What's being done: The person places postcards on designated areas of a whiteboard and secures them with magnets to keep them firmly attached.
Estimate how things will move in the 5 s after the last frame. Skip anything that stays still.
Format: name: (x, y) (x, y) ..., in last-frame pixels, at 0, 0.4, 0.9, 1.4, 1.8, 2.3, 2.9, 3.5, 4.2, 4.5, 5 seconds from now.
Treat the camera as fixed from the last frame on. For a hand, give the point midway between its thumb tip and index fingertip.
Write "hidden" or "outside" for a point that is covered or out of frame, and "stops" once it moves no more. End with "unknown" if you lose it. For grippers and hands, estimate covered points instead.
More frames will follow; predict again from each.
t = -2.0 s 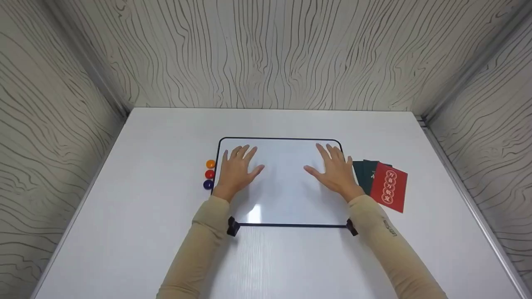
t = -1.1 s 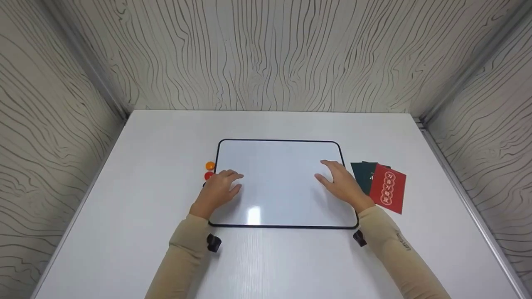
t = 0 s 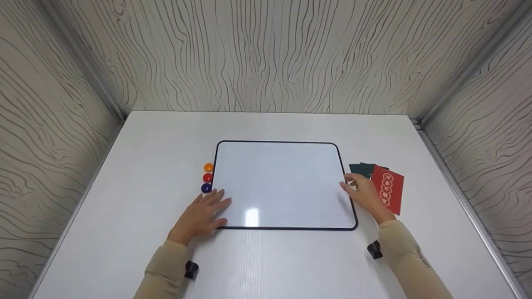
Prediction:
right hand: (348, 187) (361, 188) (376, 190) (387, 192) (399, 197) (408, 202) (409, 204) (403, 202) (404, 203) (407, 202) (413, 200)

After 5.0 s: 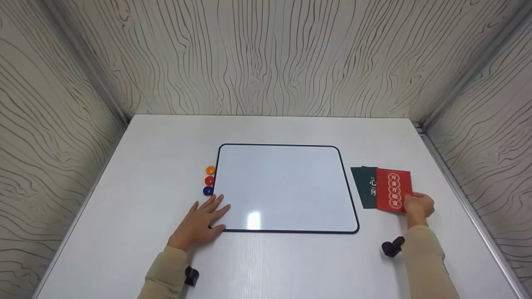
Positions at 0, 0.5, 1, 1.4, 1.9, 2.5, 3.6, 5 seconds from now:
red postcard: (394, 191) (391, 189) (385, 186) (379, 184) (370, 183) (359, 185) (339, 185) (303, 188)
right hand: (415, 203) (412, 201) (407, 198) (401, 196) (392, 194) (380, 194) (357, 195) (323, 199)

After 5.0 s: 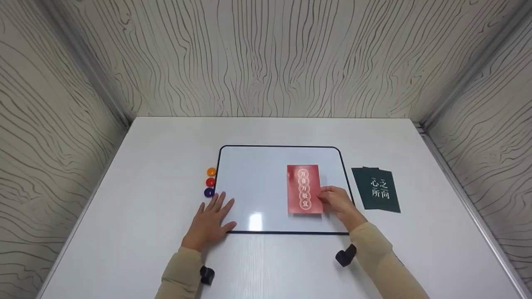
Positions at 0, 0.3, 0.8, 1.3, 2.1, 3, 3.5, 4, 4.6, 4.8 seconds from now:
red postcard: (304, 189) (295, 193) (287, 193) (280, 193) (269, 197) (260, 199) (254, 200) (251, 201) (248, 201) (246, 201)
right hand: (323, 200) (314, 203) (307, 203) (299, 203) (289, 206) (278, 208) (273, 209) (271, 210) (268, 211) (266, 212)

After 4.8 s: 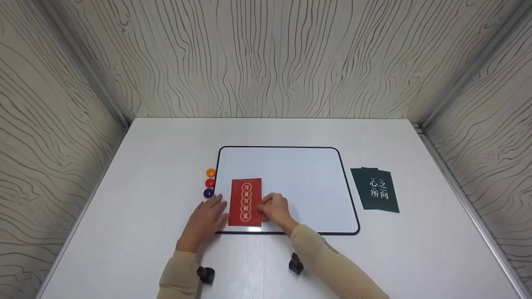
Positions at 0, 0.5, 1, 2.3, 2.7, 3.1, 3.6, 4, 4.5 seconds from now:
left hand: (235, 216) (231, 213) (229, 213) (227, 212) (226, 209) (221, 206) (216, 203) stops
right hand: (266, 213) (263, 213) (263, 213) (261, 213) (256, 217) (252, 219) (248, 222) stops

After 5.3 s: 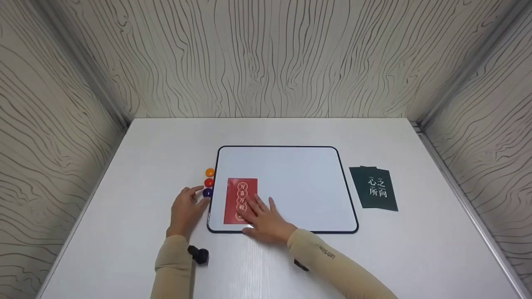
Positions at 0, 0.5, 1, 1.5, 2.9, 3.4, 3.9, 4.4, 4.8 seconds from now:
dark blue round magnet: (208, 193) (207, 193) (207, 193) (206, 192) (213, 181) (217, 179) (222, 178) (226, 176) (229, 176)
left hand: (214, 200) (214, 200) (215, 200) (213, 199) (220, 191) (224, 188) (229, 186) (233, 185) (236, 185)

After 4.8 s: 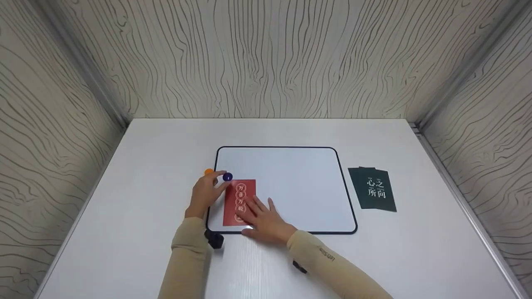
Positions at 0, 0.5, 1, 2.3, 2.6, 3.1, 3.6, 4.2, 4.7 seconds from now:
dark blue round magnet: (228, 177) (231, 177) (234, 178) (239, 179) stops
left hand: (235, 185) (238, 184) (241, 186) (246, 186) (246, 187) (247, 186) (246, 186) (243, 187) (243, 190)

